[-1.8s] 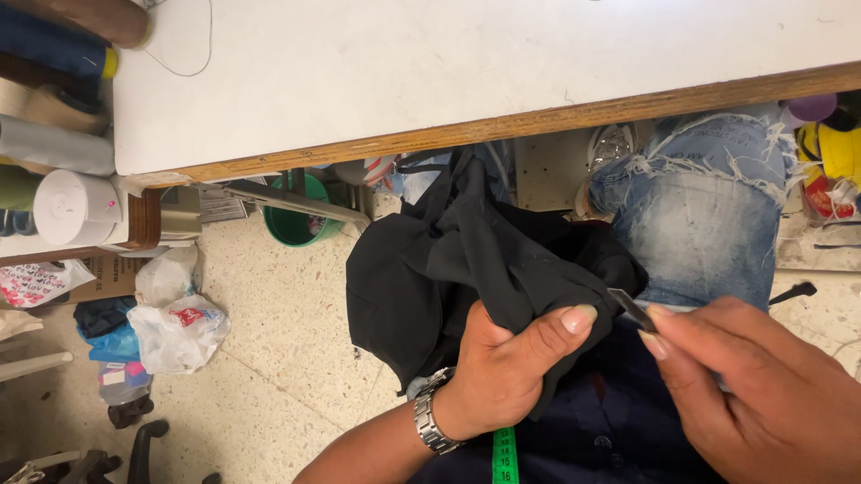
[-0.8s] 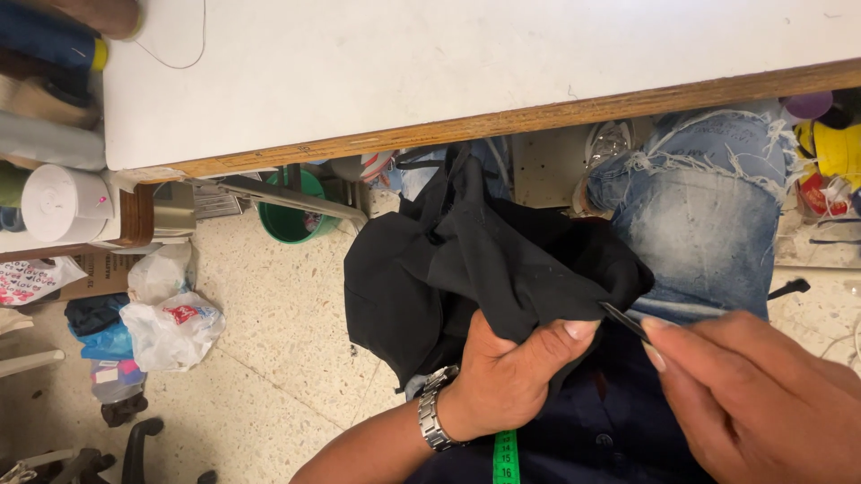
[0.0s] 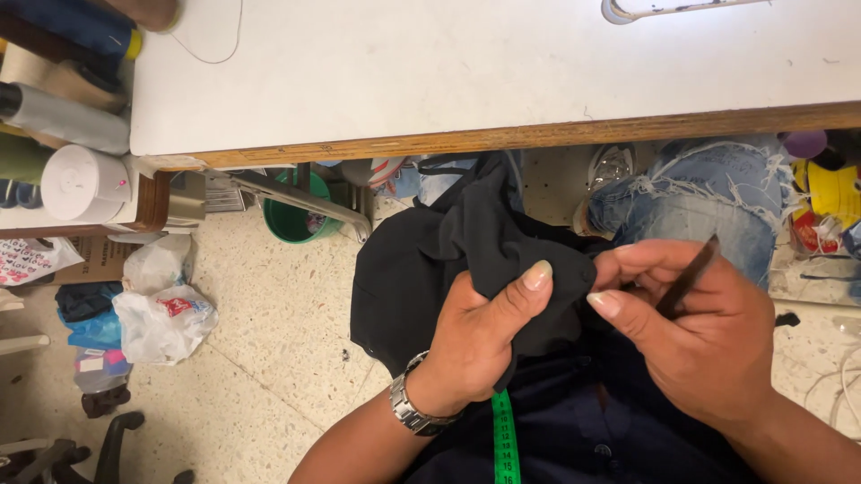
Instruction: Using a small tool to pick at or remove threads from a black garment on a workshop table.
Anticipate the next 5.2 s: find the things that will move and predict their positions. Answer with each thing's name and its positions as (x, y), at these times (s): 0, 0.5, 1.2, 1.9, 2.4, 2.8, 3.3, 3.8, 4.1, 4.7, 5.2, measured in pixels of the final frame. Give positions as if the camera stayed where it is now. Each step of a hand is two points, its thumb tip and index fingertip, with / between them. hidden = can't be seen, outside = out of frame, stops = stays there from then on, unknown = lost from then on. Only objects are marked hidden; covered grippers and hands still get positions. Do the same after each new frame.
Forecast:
black garment: (464, 262) (467, 264) (469, 266) (363, 239) (371, 232) (376, 238) (380, 239) (386, 235) (394, 235) (403, 243) (405, 244)
small metal blade tool: (687, 277) (685, 253) (704, 278) (567, 258) (528, 224) (493, 224) (489, 231) (498, 237) (502, 243) (558, 208) (585, 232)
left hand: (544, 275)/(537, 311) (523, 264)/(529, 300) (584, 303)/(532, 343) (428, 212)/(416, 262) (433, 222)/(437, 250) (441, 230)/(448, 252) (452, 237)/(465, 243) (457, 234)/(464, 255) (466, 238)/(476, 254) (474, 248)/(482, 259) (476, 255)/(486, 256)
right hand: (600, 297)/(621, 254) (603, 290)/(631, 273) (615, 277)/(628, 252) (573, 219)/(538, 227) (542, 237)/(538, 192) (518, 245)/(506, 211) (518, 247)/(506, 217) (528, 267)/(514, 227) (537, 293)/(515, 237) (509, 237)/(508, 216) (512, 230)/(518, 210)

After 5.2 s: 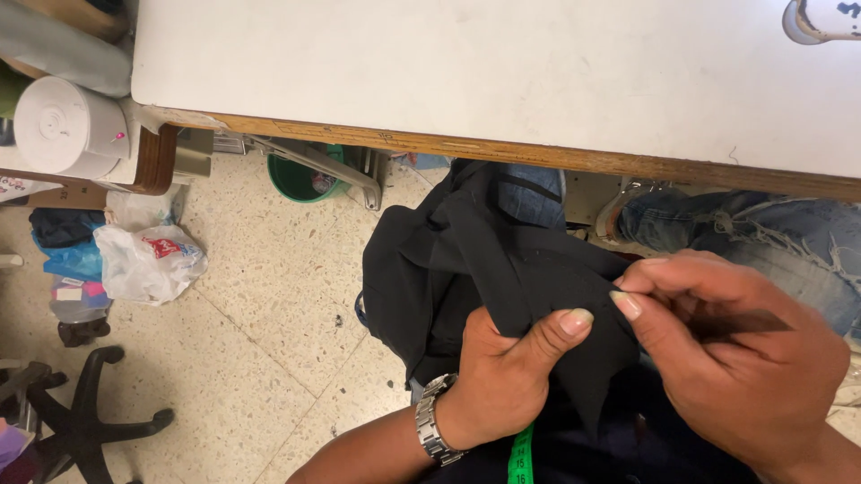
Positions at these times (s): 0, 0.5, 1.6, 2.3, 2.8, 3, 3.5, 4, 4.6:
black garment: (484, 280) (496, 271) (510, 273) (506, 279) (514, 279) (523, 285) (529, 289) (513, 280) (483, 287)
small metal blade tool: (740, 323) (730, 304) (646, 320) (644, 325) (631, 325) (652, 351) (702, 342) (696, 299) (675, 271)
left hand: (582, 317)/(589, 317) (624, 324)/(625, 300) (625, 325)/(622, 328) (632, 337)/(635, 336) (632, 345)/(638, 339) (637, 350)/(640, 349) (666, 360)/(649, 384) (615, 330)/(615, 307) (647, 361)/(630, 319)
right hand: (626, 289)/(643, 269) (634, 288)/(650, 248) (671, 360)/(685, 316) (663, 365)/(680, 330) (662, 353)/(667, 333) (672, 394)/(681, 348) (717, 374)/(727, 337) (634, 336)/(648, 271) (624, 304)/(630, 248)

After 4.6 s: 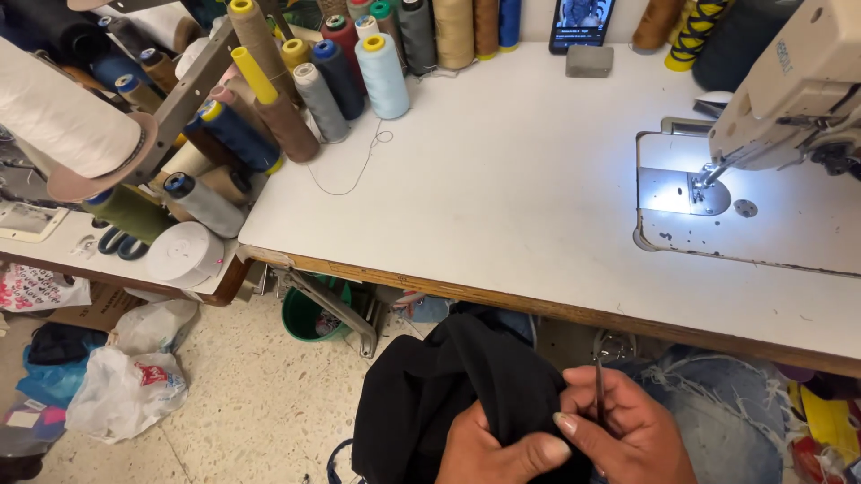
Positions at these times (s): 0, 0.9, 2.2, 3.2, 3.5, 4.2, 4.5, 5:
black garment: (457, 390) (485, 389) (499, 398) (494, 402) (493, 401) (497, 403) stops
small metal blade tool: (599, 393) (613, 418) (594, 438) (596, 452) (590, 453) (597, 474) (631, 457) (646, 450)
left hand: (562, 432)/(556, 410) (561, 413)/(534, 446) (580, 439)/(577, 466) (566, 447)/(562, 479) (569, 448)/(576, 459) (575, 463)/(581, 459) (580, 462)/(583, 471) (557, 444)/(553, 483)
right hand: (566, 419)/(567, 375) (636, 450)/(629, 406) (615, 464)/(612, 438) (617, 483)/(614, 449) outside/(609, 447) outside/(612, 478) outside/(644, 444) (605, 452)/(617, 393)

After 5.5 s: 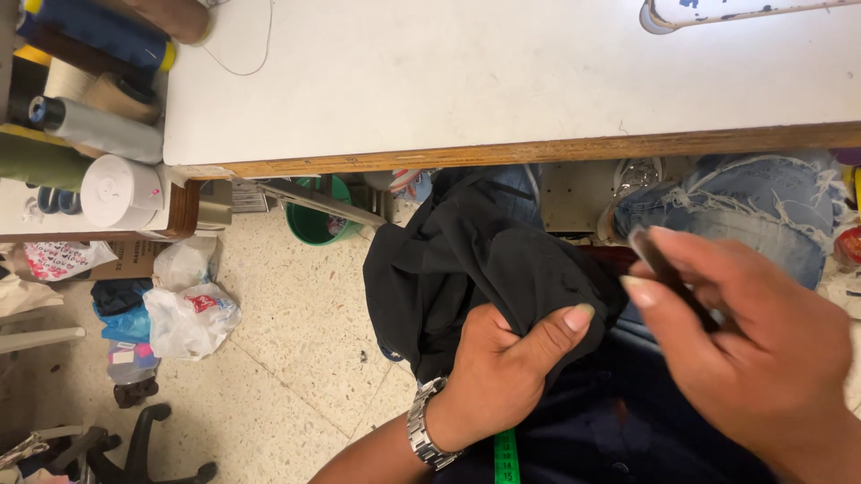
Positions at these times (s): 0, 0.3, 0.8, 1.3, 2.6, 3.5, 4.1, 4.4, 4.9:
small metal blade tool: (670, 278) (640, 314) (615, 321) (612, 321) (607, 330) (631, 350) (604, 344) (619, 368) (670, 338)
left hand: (584, 311)/(537, 355) (590, 307)/(547, 353) (588, 318)/(570, 355) (590, 325)/(579, 359) (584, 343)/(594, 342) (589, 358)/(595, 353) (582, 365)/(595, 348) (576, 361)/(588, 344) (580, 352)/(572, 372)
right hand: (640, 284)/(667, 230) (657, 352)/(663, 299) (637, 352)/(637, 319) (629, 342)/(632, 325) (636, 373)/(624, 322) (655, 390)/(651, 344) (644, 394)/(625, 338) (665, 411)/(633, 365) (622, 352)/(650, 271)

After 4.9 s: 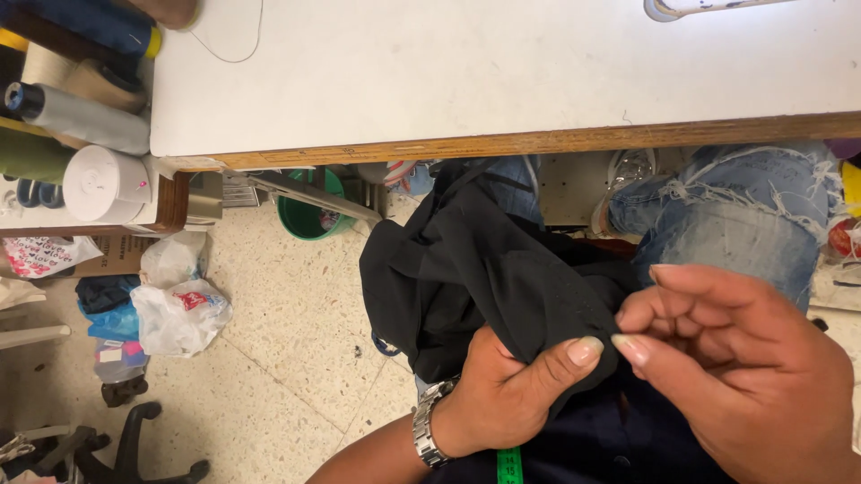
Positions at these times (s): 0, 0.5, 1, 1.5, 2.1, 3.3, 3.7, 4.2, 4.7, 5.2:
small metal blade tool: (677, 331) (744, 293) (702, 304) (695, 288) (708, 312) (713, 295) (643, 319) (636, 325) stops
left hand: (590, 347)/(581, 366) (572, 353)/(551, 387) (580, 348)/(592, 348) (596, 333)/(586, 346) (599, 332)/(557, 364) (595, 321)/(556, 358) (606, 330)/(583, 371) (604, 335)/(615, 336) stops
right hand: (629, 346)/(659, 265) (668, 305)/(692, 224) (626, 328)/(641, 264) (623, 309)/(629, 254) (627, 309)/(640, 282) (711, 315)/(689, 244) (671, 371)/(676, 286) (661, 361)/(658, 316) (660, 366)/(656, 320) (655, 362)/(648, 320)

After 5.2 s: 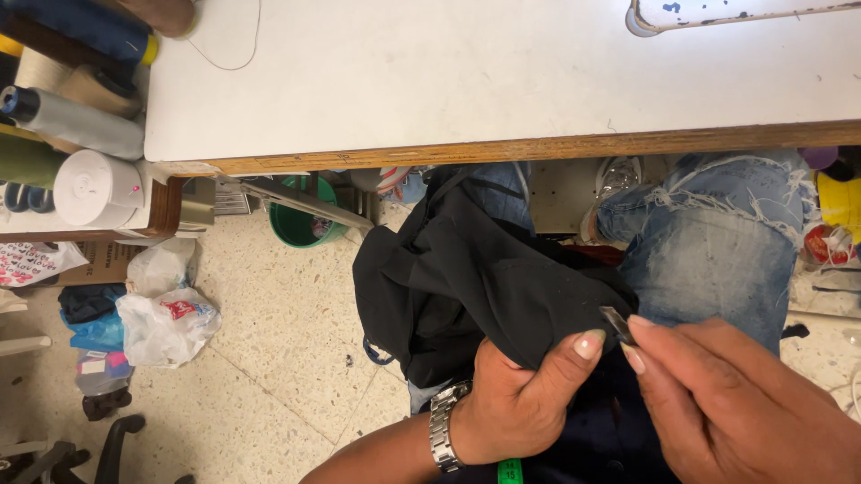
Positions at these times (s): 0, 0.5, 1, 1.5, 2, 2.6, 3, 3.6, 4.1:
black garment: (478, 286) (477, 287) (479, 287) (449, 281) (443, 282) (478, 283) (495, 295) stops
small metal blade tool: (618, 325) (617, 323) (674, 296) (654, 304) (634, 312) (678, 330) (665, 328) (637, 329) (631, 338)
left hand: (594, 337)/(608, 332) (596, 335)/(605, 351) (575, 321)/(546, 369) (622, 355)/(624, 293) (589, 323)/(576, 318) (581, 326)/(533, 360) (601, 333)/(515, 368) (602, 337)/(546, 374) (600, 340)/(567, 380)
right hand: (642, 359)/(634, 318) (633, 365)/(636, 313) (652, 310)/(691, 267) (590, 311)/(592, 263) (567, 295)/(571, 268) (741, 322)/(644, 309) (687, 374)/(692, 309) (666, 375)/(669, 321) (662, 383)/(663, 337)

